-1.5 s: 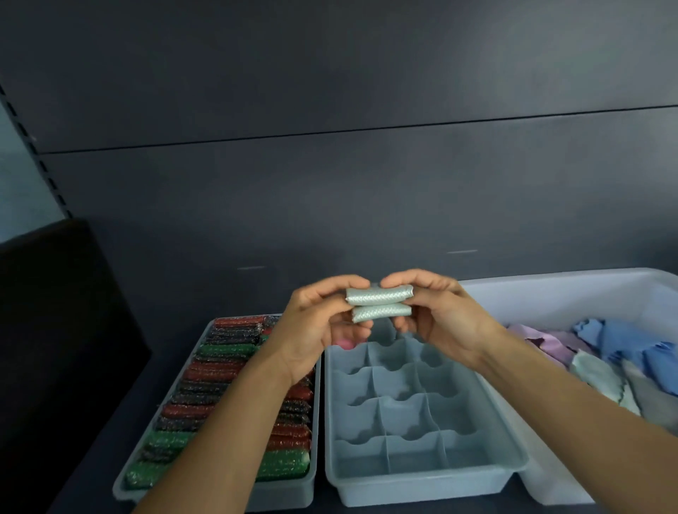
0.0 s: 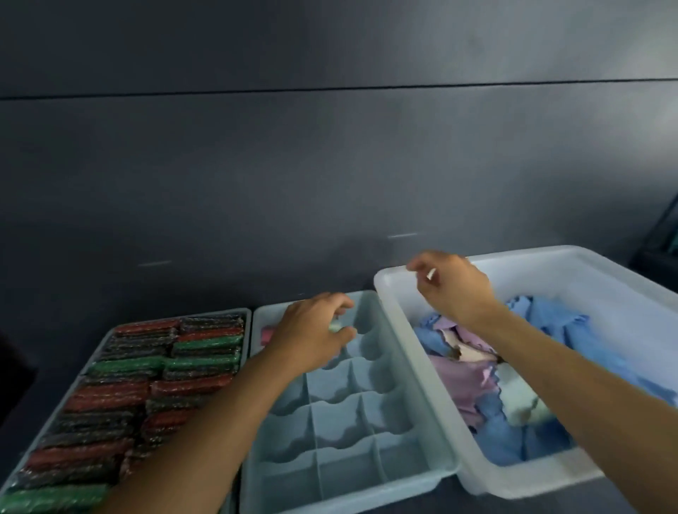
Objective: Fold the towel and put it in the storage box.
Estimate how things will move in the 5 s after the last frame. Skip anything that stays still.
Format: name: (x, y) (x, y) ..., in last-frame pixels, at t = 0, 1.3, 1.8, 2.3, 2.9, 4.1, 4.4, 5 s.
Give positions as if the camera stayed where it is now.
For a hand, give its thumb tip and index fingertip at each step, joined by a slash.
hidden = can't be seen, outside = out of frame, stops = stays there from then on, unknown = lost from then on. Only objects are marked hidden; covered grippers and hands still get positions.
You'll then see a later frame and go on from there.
pink towel: (468, 336) (318, 313) (307, 306) (310, 288) (327, 293) (339, 321) (338, 304) (329, 306)
left hand: (356, 326)/(354, 301) (328, 200)/(318, 183) (293, 193)/(290, 199) (195, 155)/(265, 182) (333, 297)/(343, 316) (318, 318)/(338, 320) (306, 326)/(338, 331) (338, 293)/(326, 311)
right hand: (421, 275)/(408, 262) (383, 165)/(371, 182) (312, 164)/(318, 198) (308, 168)/(308, 149) (323, 186)/(323, 187) (348, 326)/(320, 317) (340, 294)/(329, 279) (335, 264)/(315, 272)

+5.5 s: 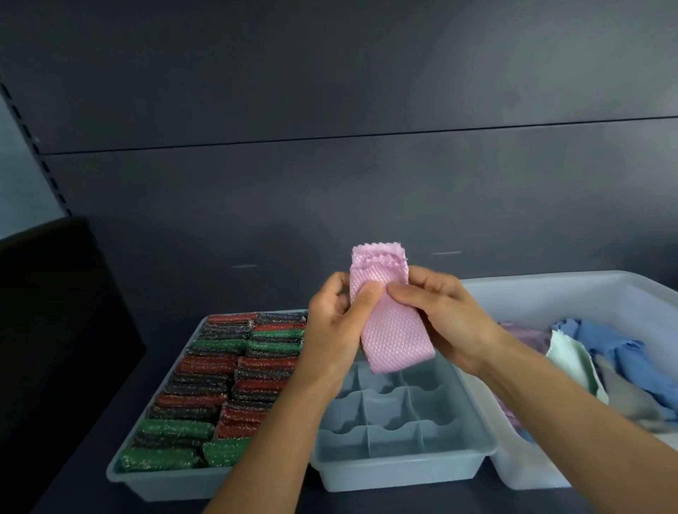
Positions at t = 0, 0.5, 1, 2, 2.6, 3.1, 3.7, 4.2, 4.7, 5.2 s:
pink towel: (388, 308) (383, 313) (363, 288) (397, 315) (397, 329) (409, 329) stops
beige towel: (511, 355) (511, 355) (511, 355) (511, 355) (511, 355) (511, 355) (556, 330) (546, 260) (446, 268) (437, 275)
left hand: (378, 285)/(375, 284) (375, 301)/(390, 311) (358, 285)/(362, 270) (357, 338)/(359, 305) (350, 350)/(358, 317) (415, 338)/(410, 307) (488, 346)/(490, 328) (487, 202)/(500, 207) (421, 190)/(433, 204) (412, 195)/(426, 202)
right hand: (388, 292)/(375, 284) (405, 297)/(378, 301) (408, 272)/(395, 274) (404, 315)/(410, 313) (394, 323)/(401, 317) (490, 300)/(488, 302) (533, 313)/(532, 318) (518, 187)/(519, 196) (462, 180)/(448, 198) (416, 176)/(431, 185)

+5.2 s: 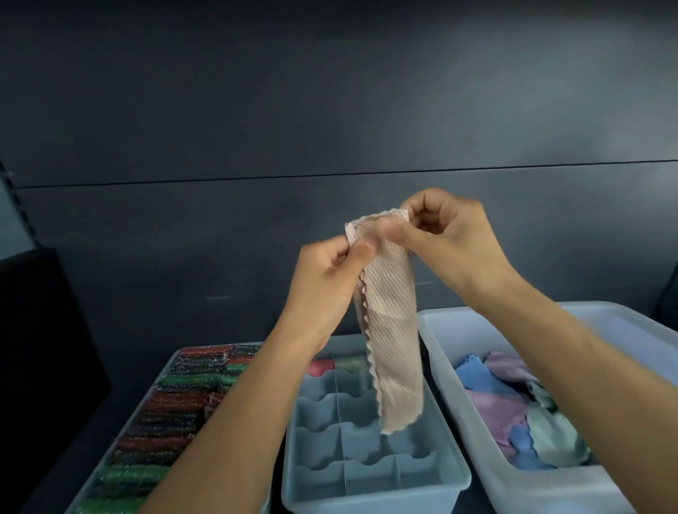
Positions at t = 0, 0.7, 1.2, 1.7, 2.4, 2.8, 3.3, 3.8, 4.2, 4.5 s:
beige towel: (389, 318) (378, 304) (378, 303) (355, 317) (365, 318) (368, 338) (354, 346) (317, 348) (317, 371) (310, 386)
left hand: (375, 237)/(388, 243) (397, 320)/(395, 343) (323, 339)/(323, 343) (334, 279)/(360, 297) (361, 307)/(356, 320) (347, 313)/(361, 311) (350, 337)/(354, 333) (297, 333)/(314, 337) (307, 375)/(312, 355) (309, 384)/(310, 360)
right hand: (376, 221)/(392, 228) (365, 231)/(365, 220) (433, 256)/(438, 256) (344, 296)/(349, 312) (370, 287)/(358, 315) (376, 321)/(367, 314) (373, 318)/(354, 335) (340, 339)/(318, 341) (322, 382)/(321, 368) (313, 382)/(314, 374)

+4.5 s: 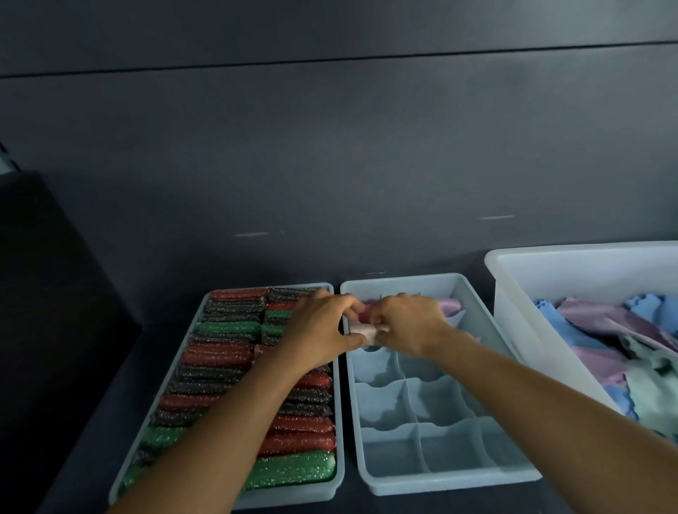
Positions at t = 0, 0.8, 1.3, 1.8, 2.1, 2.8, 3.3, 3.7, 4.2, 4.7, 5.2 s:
light green towel: (650, 384) (650, 384) outside outside outside (578, 313) (478, 294) (497, 303) (495, 336) (461, 336) (534, 309)
left hand: (368, 333)/(366, 306) (514, 348)/(515, 311) (671, 371)/(664, 335) outside (597, 242)/(557, 228) (631, 210)/(590, 152) (400, 168)/(395, 188) (481, 211)/(483, 217) (486, 219)/(484, 216) (464, 242)/(455, 230) (481, 268)/(465, 247)
right hand: (370, 330)/(368, 321) (537, 318)/(519, 305) outside outside outside (572, 187)/(574, 219) (593, 277)/(608, 279) (548, 229)/(577, 237) (634, 179)/(624, 168) (533, 281)/(493, 258) (546, 196)/(540, 221)

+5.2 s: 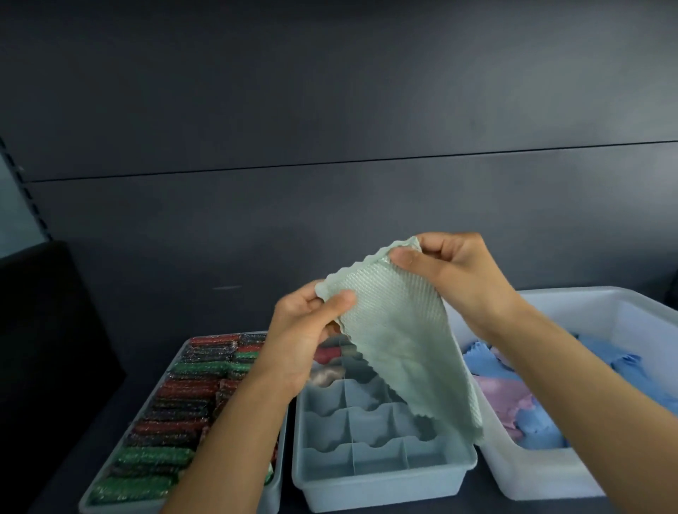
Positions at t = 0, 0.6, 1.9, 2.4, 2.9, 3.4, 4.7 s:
light green towel: (403, 329) (363, 340) (381, 291) (381, 287) (394, 308) (384, 323) (359, 351)
left hand: (356, 299)/(358, 288) (357, 230)/(371, 246) (329, 285)/(332, 292) (334, 252)/(364, 276) (398, 322)/(398, 327) (373, 307)/(375, 301) (350, 361)/(347, 342)
right hand: (392, 252)/(392, 268) (366, 228)/(382, 270) (437, 236)/(435, 241) (368, 286)/(370, 272) (390, 269)/(394, 273) (386, 306)/(377, 294) (364, 356)/(359, 341)

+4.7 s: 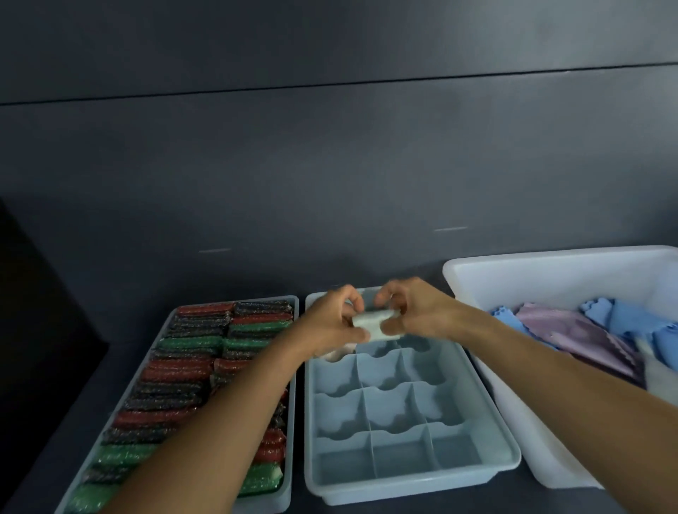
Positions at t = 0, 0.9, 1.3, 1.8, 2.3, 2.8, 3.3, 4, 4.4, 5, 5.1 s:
light green towel: (376, 324) (369, 345) hidden hidden hidden (412, 394) stops
pink towel: (550, 386) (550, 386) (550, 386) (570, 330) (516, 311) (495, 335) (483, 343) (462, 323) (478, 341) (480, 285) (487, 277)
left hand: (366, 336)/(362, 314) (336, 348)/(340, 347) (405, 342)/(407, 325) (508, 339)/(493, 285) (453, 224)/(462, 223) (435, 215)/(432, 223) (394, 216)/(390, 232) (397, 223)/(390, 197) (417, 173)/(468, 197) (468, 317)/(449, 328) (451, 321)/(443, 335)
right hand: (382, 330)/(376, 314) (383, 332)/(365, 322) (514, 354)/(504, 342) (521, 277)/(531, 286) (500, 247)/(488, 228) (438, 229)/(426, 251) (501, 209)/(508, 232) (496, 203)/(491, 225) (439, 211)/(437, 213) (483, 163)/(485, 158) (511, 161)/(513, 154)

